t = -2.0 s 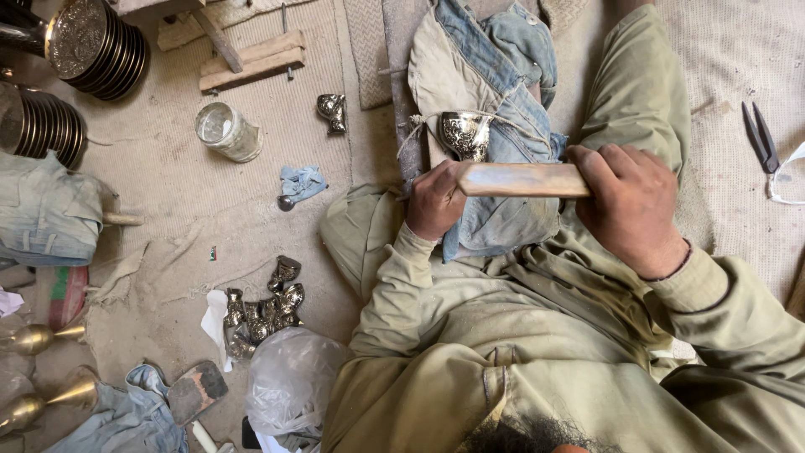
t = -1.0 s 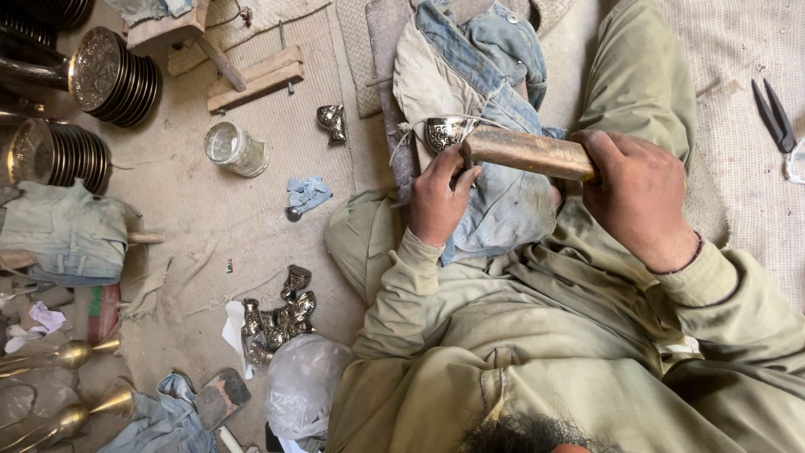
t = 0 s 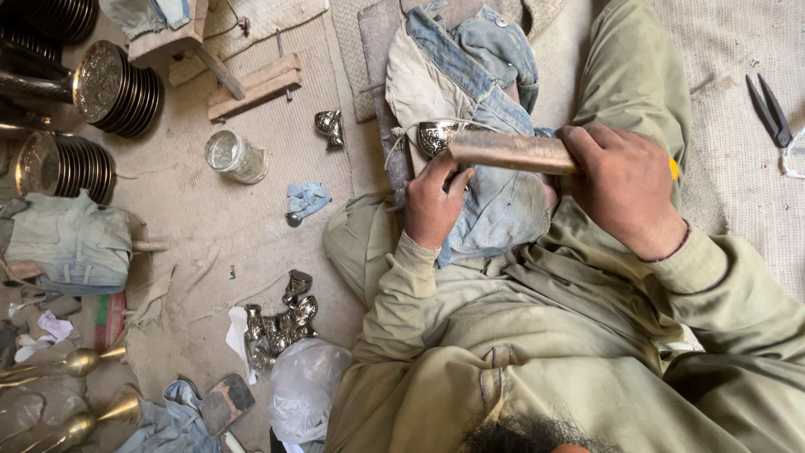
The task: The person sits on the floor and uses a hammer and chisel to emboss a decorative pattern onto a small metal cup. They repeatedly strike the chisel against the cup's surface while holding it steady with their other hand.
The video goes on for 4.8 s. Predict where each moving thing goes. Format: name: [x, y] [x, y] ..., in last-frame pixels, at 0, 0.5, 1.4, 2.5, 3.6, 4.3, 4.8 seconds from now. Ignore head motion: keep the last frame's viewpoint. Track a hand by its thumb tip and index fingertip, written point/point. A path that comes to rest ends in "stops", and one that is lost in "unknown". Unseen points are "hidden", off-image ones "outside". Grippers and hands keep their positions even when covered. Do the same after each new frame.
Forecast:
wooden mallet stick with yellow end: [560, 156] [547, 154] [547, 158] [545, 167] [542, 179] [538, 185] [526, 182]
small dark metal chisel: [453, 174] [458, 164] [451, 179] [454, 184] [458, 188] [458, 192] [438, 186]
left hand: [470, 171]/[459, 149] [468, 172]/[460, 155] [470, 173]/[461, 153] [472, 176]/[463, 157] [476, 184]/[469, 164] [474, 187]/[472, 166] [453, 182]/[453, 170]
right hand: [569, 169]/[567, 143] [562, 165]/[559, 141] [562, 167]/[556, 138] [572, 170]/[567, 145] [582, 185]/[574, 153] [582, 187]/[573, 161] [587, 191]/[582, 163]

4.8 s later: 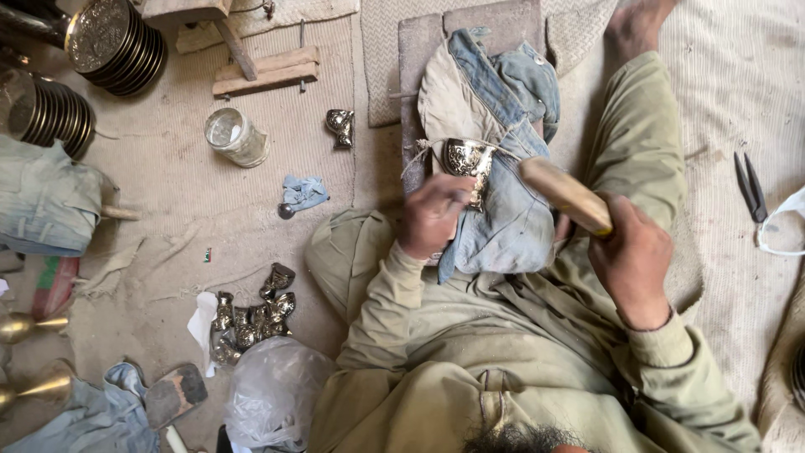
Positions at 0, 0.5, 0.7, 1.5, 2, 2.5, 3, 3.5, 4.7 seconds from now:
wooden mallet stick with yellow end: [581, 205] [546, 217] [535, 224] [486, 216] [486, 216] [486, 216] [486, 216] [502, 203] [486, 178]
small dark metal chisel: [455, 195] [416, 179] [426, 174] [429, 141] [440, 198] [449, 209] [446, 211] [444, 211] [484, 165]
white string loop: [501, 150] [501, 150] [501, 150] [479, 156] [487, 201] [493, 202] [484, 201] stops
left hand: [471, 193]/[473, 182] [428, 172]/[426, 166] [432, 173]/[432, 159] [420, 157]/[423, 136] [428, 197]/[433, 191] [436, 207]/[446, 194] [436, 209]/[444, 195] [433, 207]/[440, 194] [484, 189]/[490, 145]
right hand: [595, 223]/[597, 196] [570, 247]/[567, 216] [566, 218]/[563, 191] [508, 170]/[513, 164] [560, 211]/[549, 198] [560, 199]/[553, 187] [555, 209]/[556, 197] [586, 229]/[588, 211] [606, 200]/[609, 177]

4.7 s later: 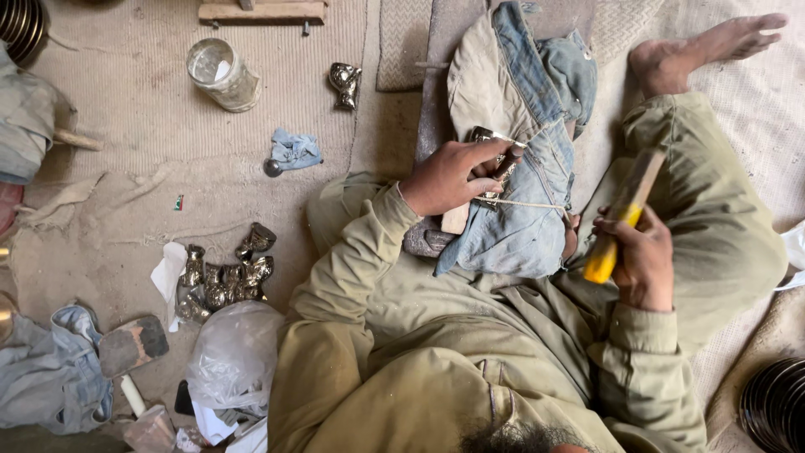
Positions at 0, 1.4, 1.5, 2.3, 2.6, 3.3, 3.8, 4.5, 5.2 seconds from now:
wooden mallet stick with yellow end: [624, 216] [630, 181] [612, 182] [596, 186] [568, 192] [569, 212] hidden hidden hidden
small dark metal chisel: [506, 161] [515, 161] [515, 162] [518, 165] [519, 166] [495, 164] [484, 243] [536, 181] [536, 178]
left hand: [500, 187]/[517, 141] [502, 189]/[517, 147] [503, 190]/[518, 148] [503, 189]/[521, 151] [502, 191]/[527, 154] [492, 188]/[502, 156] [470, 232]/[488, 245] [518, 200]/[553, 168] [517, 199]/[549, 166]
right hand: [610, 215]/[615, 191] [634, 225]/[641, 178] [633, 225]/[637, 179] [625, 226]/[630, 186] [630, 225]/[634, 186] [605, 245]/[617, 208] [588, 241]/[611, 212] [584, 234]/[609, 215] [601, 238]/[623, 203]

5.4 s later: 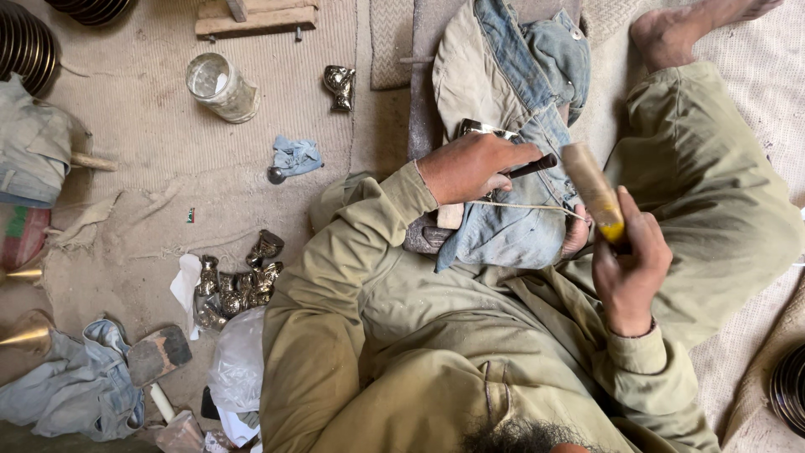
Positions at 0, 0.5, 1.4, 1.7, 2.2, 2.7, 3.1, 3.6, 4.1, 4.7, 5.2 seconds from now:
wooden mallet stick with yellow end: [599, 201] [615, 203] [595, 208] [623, 207] [592, 212] [618, 225] [609, 207] [594, 205] [628, 211] [599, 211] [616, 208]
small dark metal chisel: [531, 167] [532, 169] [528, 173] [528, 175] [527, 176] [529, 185] [532, 170] stops
left hand: [514, 191]/[544, 153] [511, 189]/[542, 156] [512, 196]/[547, 161] [508, 195]/[545, 162] [507, 195]/[542, 167] [501, 200]/[539, 175] [515, 189]/[546, 160] stops
right hand: [601, 223]/[620, 184] [602, 217]/[633, 181] [599, 220]/[629, 187] [597, 223]/[620, 194] [599, 230]/[618, 200] [590, 231]/[614, 207] [573, 226]/[583, 214] [584, 209]/[605, 204] [582, 213]/[599, 207] stops

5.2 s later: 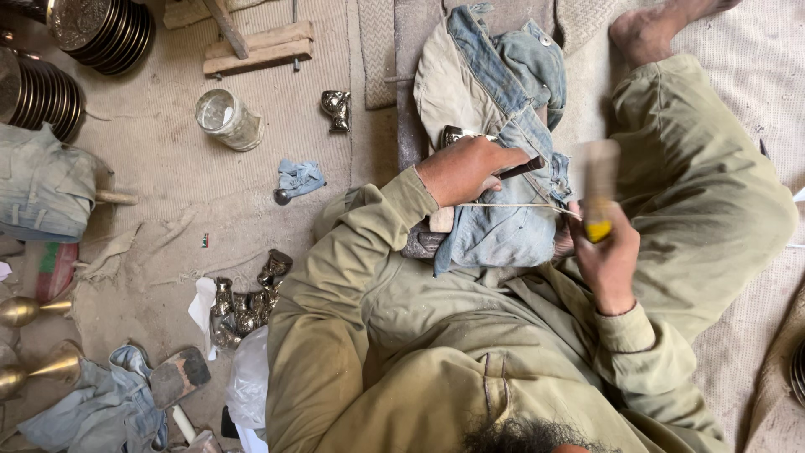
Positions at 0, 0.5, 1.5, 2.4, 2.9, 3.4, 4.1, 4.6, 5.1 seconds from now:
wooden mallet stick with yellow end: [600, 199] [604, 198] [575, 208] [554, 162] [525, 145] [544, 157] [541, 157] [552, 158] [548, 135]
small dark metal chisel: [519, 169] [521, 170] [522, 179] [447, 170] [448, 163] [452, 170] [455, 168] [457, 169] [447, 162]
left hand: [503, 189]/[531, 157] [499, 187]/[530, 160] [496, 197]/[528, 174] [468, 182]/[454, 162] [474, 182]/[456, 153] [480, 180]/[462, 155] [478, 183]/[465, 158] [479, 182]/[465, 164] [472, 181]/[459, 156]
right hand: [568, 207]/[581, 203] [568, 213]/[582, 205] [573, 216]/[585, 217] [579, 189]/[571, 146] [571, 167]/[532, 123] [571, 165]/[518, 132] [574, 167]/[523, 134] [587, 175]/[532, 136] [581, 148]/[543, 107]

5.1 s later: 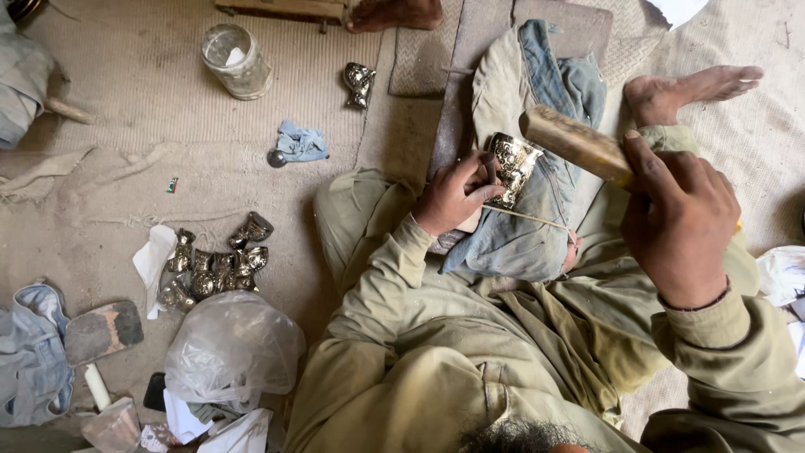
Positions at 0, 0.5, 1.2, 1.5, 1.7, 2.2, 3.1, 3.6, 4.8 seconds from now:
wooden mallet stick with yellow end: [616, 164] [617, 196] [619, 202] [612, 202] [609, 204] [622, 204] [616, 205] [607, 206] [614, 195]
small dark metal chisel: [483, 167] [477, 171] [492, 196] [496, 194] [494, 195] [503, 191] [493, 195] [492, 195] [479, 194]
left hand: [502, 192]/[496, 165] [502, 185]/[491, 165] [510, 197]/[504, 177] [509, 199]/[501, 174] [508, 200]/[503, 174] [509, 204]/[507, 178] [509, 202]/[510, 178] [509, 202]/[507, 179] [505, 198]/[488, 190]
right hand: [640, 183]/[626, 137] [636, 208]/[607, 164] [632, 214]/[617, 173] [630, 215]/[610, 175] [631, 216]/[614, 174] [636, 222]/[633, 175] [627, 218]/[614, 174] [627, 217]/[614, 175] [611, 207]/[593, 158]

